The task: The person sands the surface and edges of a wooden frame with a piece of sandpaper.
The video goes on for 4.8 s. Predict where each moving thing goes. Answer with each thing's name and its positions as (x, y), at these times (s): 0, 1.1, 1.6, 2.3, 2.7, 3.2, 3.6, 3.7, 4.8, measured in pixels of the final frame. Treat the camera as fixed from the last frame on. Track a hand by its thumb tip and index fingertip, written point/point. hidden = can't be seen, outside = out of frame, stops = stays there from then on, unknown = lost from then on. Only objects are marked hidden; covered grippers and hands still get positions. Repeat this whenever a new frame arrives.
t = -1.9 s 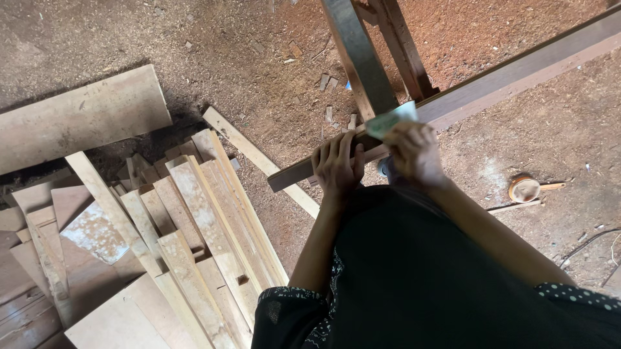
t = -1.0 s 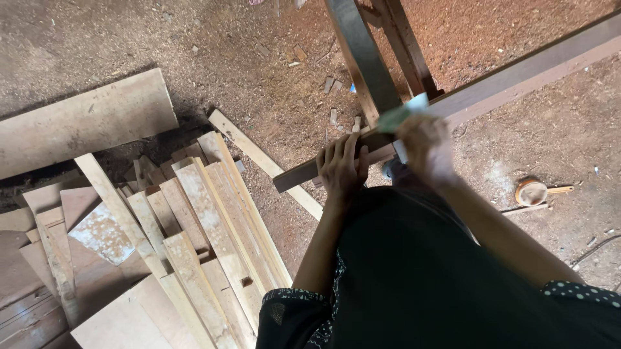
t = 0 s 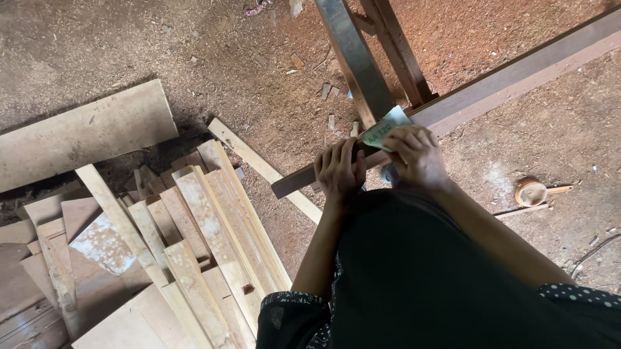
light green piece of sandpaper: (387, 129) (406, 108) (400, 109) (368, 127) (378, 128) (397, 124) (444, 99) (457, 94) (475, 73)
left hand: (359, 151)/(352, 137) (359, 150)/(352, 136) (355, 155)/(348, 139) (315, 162)/(314, 159) (322, 161)/(317, 155) (345, 156)/(335, 146) (374, 151)/(361, 128) (385, 151)/(375, 124) (425, 129)/(408, 110)
right hand: (390, 142)/(389, 138) (404, 128)/(397, 129) (400, 126)/(400, 125) (357, 155)/(347, 144) (377, 148)/(375, 151) (398, 141)/(388, 145) (434, 114)/(427, 113) (438, 109)/(437, 109) (464, 90)/(462, 92)

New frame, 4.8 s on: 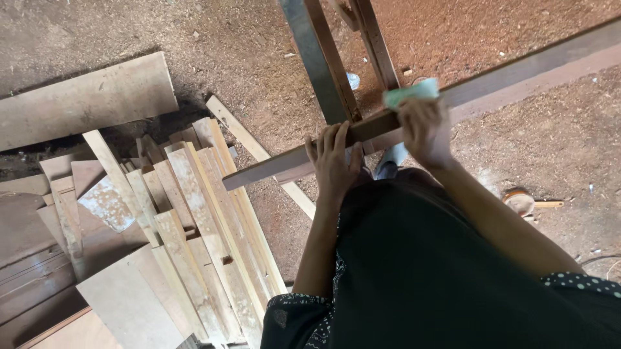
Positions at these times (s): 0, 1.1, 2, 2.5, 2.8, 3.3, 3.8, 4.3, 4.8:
light green piece of sandpaper: (411, 94) (435, 91) (466, 67) (446, 86) (438, 98) (510, 60) (457, 91) (528, 48) (450, 89)
left hand: (358, 144)/(345, 124) (404, 114)/(396, 99) (400, 98)/(395, 100) (409, 98)/(403, 97) stops
right hand: (400, 109)/(399, 111) (433, 112)/(427, 113) (464, 91)/(462, 85) (451, 109)/(443, 107) (436, 119)/(433, 120) (497, 80)/(497, 78) (455, 116)/(453, 117) (516, 72)/(514, 67) (447, 116)/(447, 115)

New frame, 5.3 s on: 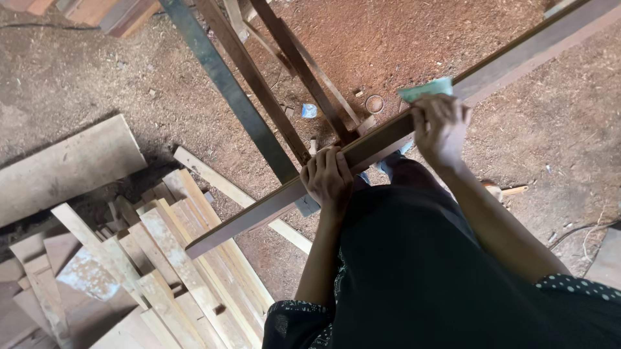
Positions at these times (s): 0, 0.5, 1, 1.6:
light green piece of sandpaper: (426, 91) (402, 107) (389, 122) (384, 127)
right hand: (411, 113)/(408, 112) (396, 132)/(394, 130) (392, 137)/(393, 137) (394, 140)/(383, 134)

